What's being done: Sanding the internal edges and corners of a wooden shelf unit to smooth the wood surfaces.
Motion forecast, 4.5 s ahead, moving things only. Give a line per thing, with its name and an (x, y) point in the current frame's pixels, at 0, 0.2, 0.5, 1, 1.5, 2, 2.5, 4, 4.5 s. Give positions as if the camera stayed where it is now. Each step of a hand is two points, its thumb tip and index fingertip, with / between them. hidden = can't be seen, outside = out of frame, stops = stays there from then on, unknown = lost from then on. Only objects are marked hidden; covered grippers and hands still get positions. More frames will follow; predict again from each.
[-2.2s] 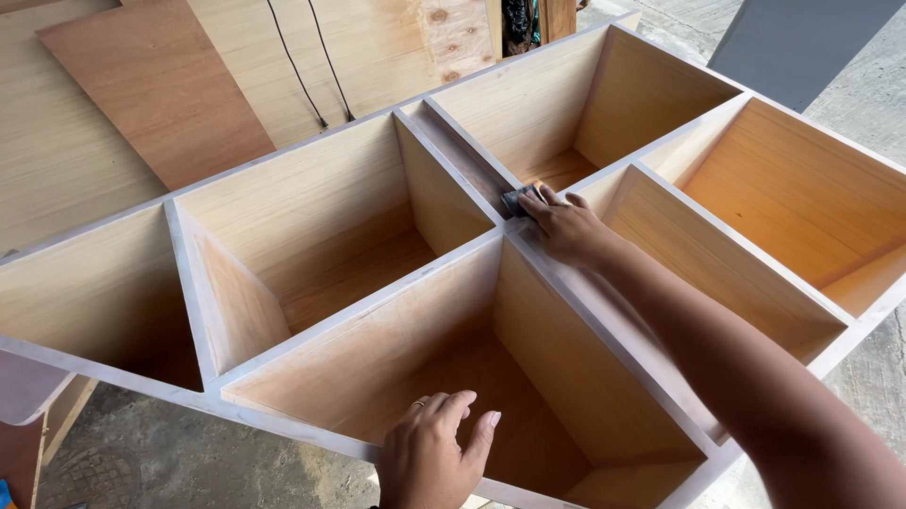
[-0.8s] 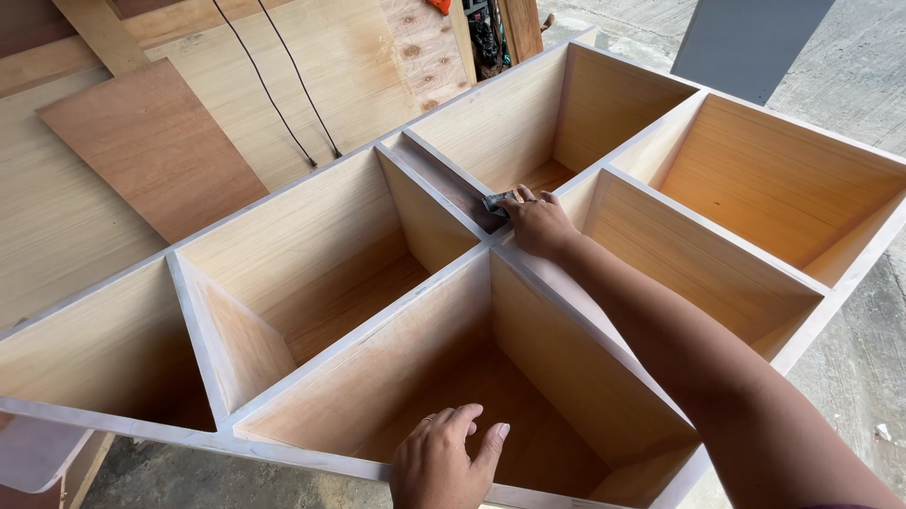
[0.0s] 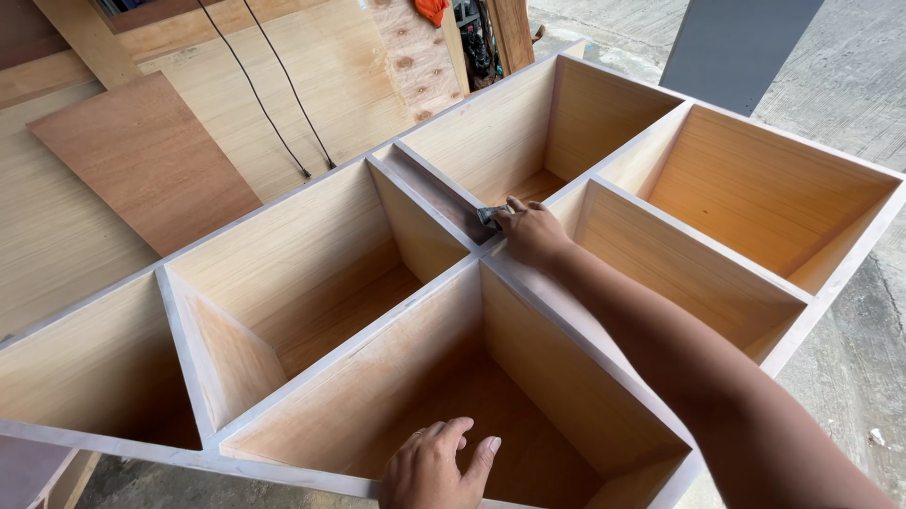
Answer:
folded gray sandpaper: (493, 216) (496, 228) (487, 219) (485, 229) (499, 234) (495, 227) (492, 217) (496, 230) (469, 235)
right hand: (517, 235)/(492, 217) (516, 249)/(493, 227) (501, 244)/(487, 221) (513, 248)/(487, 231) (524, 252)/(502, 235) (524, 239)/(503, 223) (522, 230)/(497, 213) (517, 248)/(494, 234) (490, 276)/(469, 241)

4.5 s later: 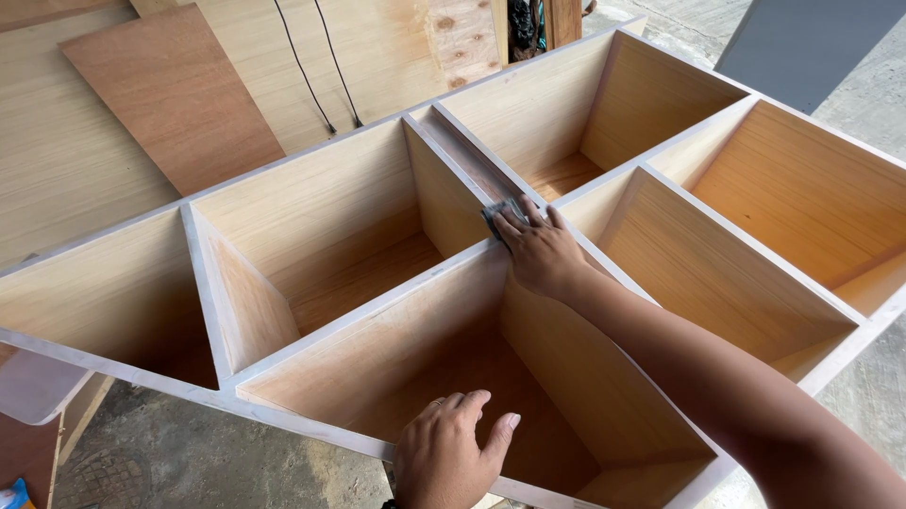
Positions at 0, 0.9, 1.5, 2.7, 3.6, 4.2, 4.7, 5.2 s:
folded gray sandpaper: (501, 215) (482, 202) (505, 228) (481, 241) (470, 243) (415, 272) (381, 292) (320, 326)
left hand: (513, 422)/(488, 402) (510, 419)/(486, 401) (511, 418)/(488, 400) (510, 418)/(484, 402) (510, 416)/(484, 406) (512, 417)/(485, 415) (511, 420)/(482, 425) (518, 420)/(485, 433)
right hand: (518, 260)/(500, 221) (488, 220)/(476, 210) (514, 254)/(502, 229) (504, 263)/(475, 241) (499, 265)/(463, 247) (454, 293)/(419, 274) (414, 315)/(383, 298) (366, 339)/(321, 337)

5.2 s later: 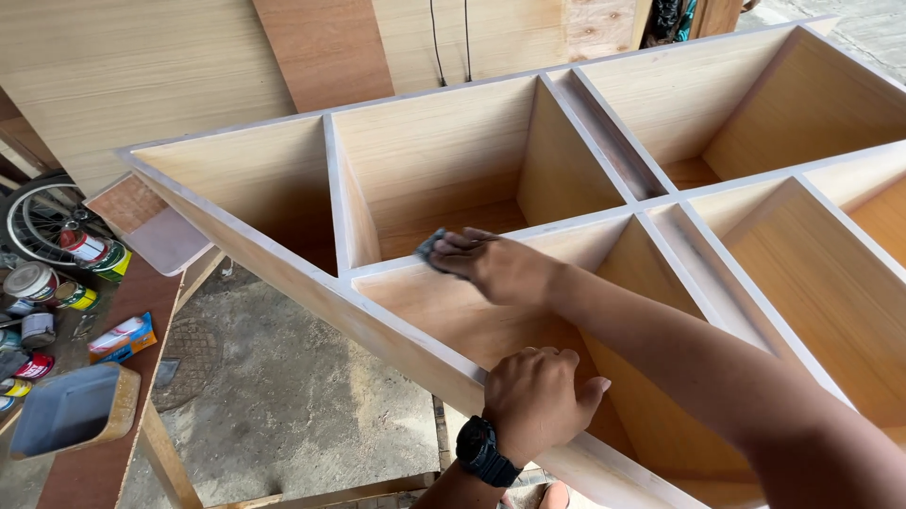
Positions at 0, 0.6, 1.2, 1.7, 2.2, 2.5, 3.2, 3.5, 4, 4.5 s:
folded gray sandpaper: (432, 246) (505, 232) (418, 256) (386, 266) (342, 261) (344, 266) (342, 259) (334, 242) (347, 246) (332, 233)
left hand: (602, 382)/(564, 385) (604, 383)/(568, 388) (536, 359)/(513, 375) (531, 356)/(511, 371) (529, 356)/(514, 369) (525, 355)/(512, 370) stops
right hand: (468, 270)/(430, 256) (541, 259)/(506, 241) (465, 267)/(416, 263) (445, 273)/(388, 273) (396, 278)/(350, 272) (397, 281)/(347, 273) (381, 284)/(340, 268) (373, 273)/(332, 247) (386, 267)/(344, 251) (368, 251)/(329, 245)

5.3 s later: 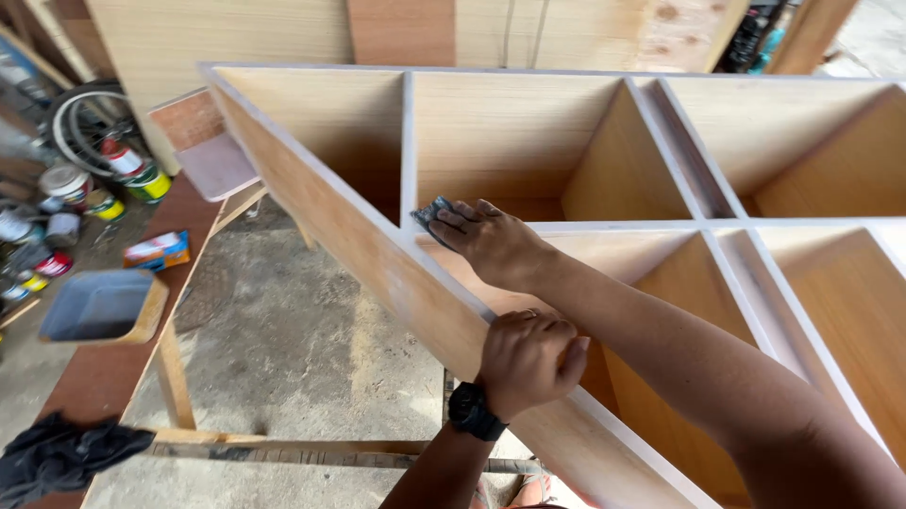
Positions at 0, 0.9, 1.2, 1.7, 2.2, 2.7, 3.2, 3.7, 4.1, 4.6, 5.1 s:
folded gray sandpaper: (429, 215) (623, 218) (530, 220) (534, 219) (553, 222) (437, 217) (418, 218) (426, 220) (432, 221) (573, 217) (708, 226)
right hand: (470, 240)/(435, 228) (628, 254)/(606, 213) (564, 261)/(527, 222) (572, 268)/(537, 223) (579, 270)/(551, 229) (490, 247)/(440, 227) (464, 242)/(413, 231) (464, 246)/(420, 234) (466, 252)/(429, 239) (606, 263)/(569, 227) (716, 265)/(693, 224)

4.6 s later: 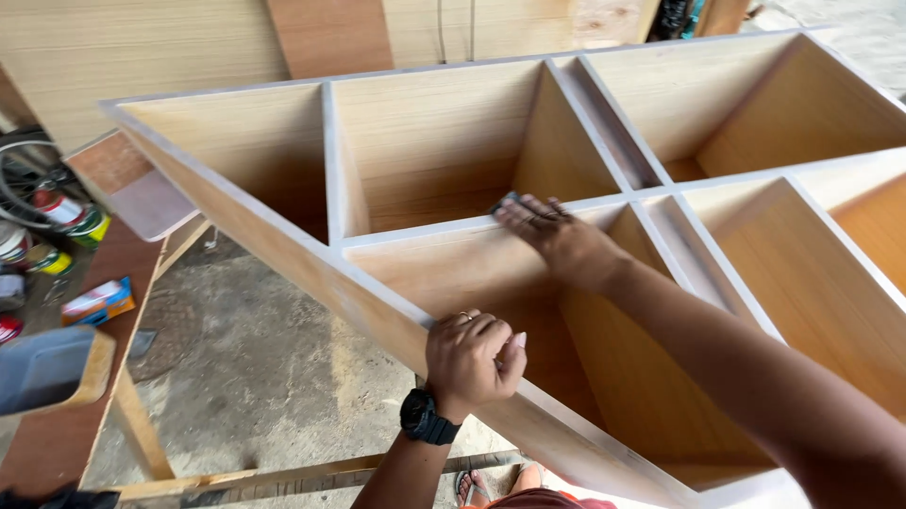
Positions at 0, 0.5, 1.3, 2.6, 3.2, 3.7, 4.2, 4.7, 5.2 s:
folded gray sandpaper: (505, 205) (639, 194) (615, 172) (645, 164) (610, 164) (607, 156) (592, 133) (592, 144) (570, 113)
left hand: (518, 339)/(502, 351) (520, 329)/(494, 355) (518, 329)/(494, 354) (517, 326)/(493, 352) (516, 326)/(493, 349) (517, 327)/(495, 347) (520, 322)/(498, 345) stops
right hand: (545, 246)/(503, 216) (651, 232)/(626, 194) (636, 181)/(603, 188) (668, 175)/(628, 156) (628, 170)/(608, 159) (623, 171)/(609, 153) (607, 142)/(589, 126) (602, 155)/(590, 140) (597, 143)/(572, 118)

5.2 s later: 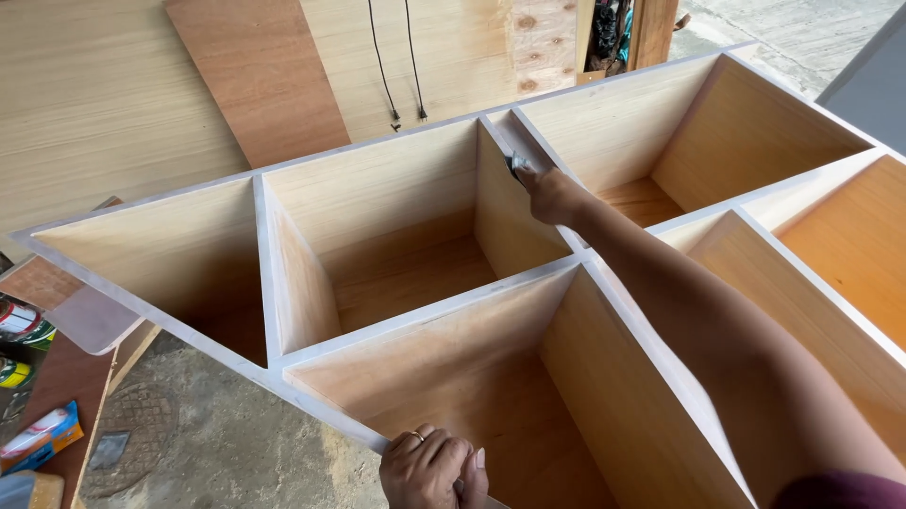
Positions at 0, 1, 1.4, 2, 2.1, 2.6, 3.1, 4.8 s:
folded gray sandpaper: (517, 167) (655, 221) (595, 214) (624, 228) (620, 223) (603, 205) (598, 199) (618, 220)
left hand: (476, 441)/(461, 465) (480, 443)/(461, 473) (485, 448)/(468, 468) (483, 448)/(468, 459) (483, 448)/(468, 459) (482, 448)/(467, 459) (480, 445)/(465, 461) (611, 485)/(572, 457)
right hand: (549, 195)/(520, 170) (714, 265)/(649, 224) (621, 241)/(591, 219) (677, 256)/(616, 233) (657, 247)/(620, 227) (635, 228)/(605, 212) (637, 229)/(598, 204) (631, 246)/(614, 223)

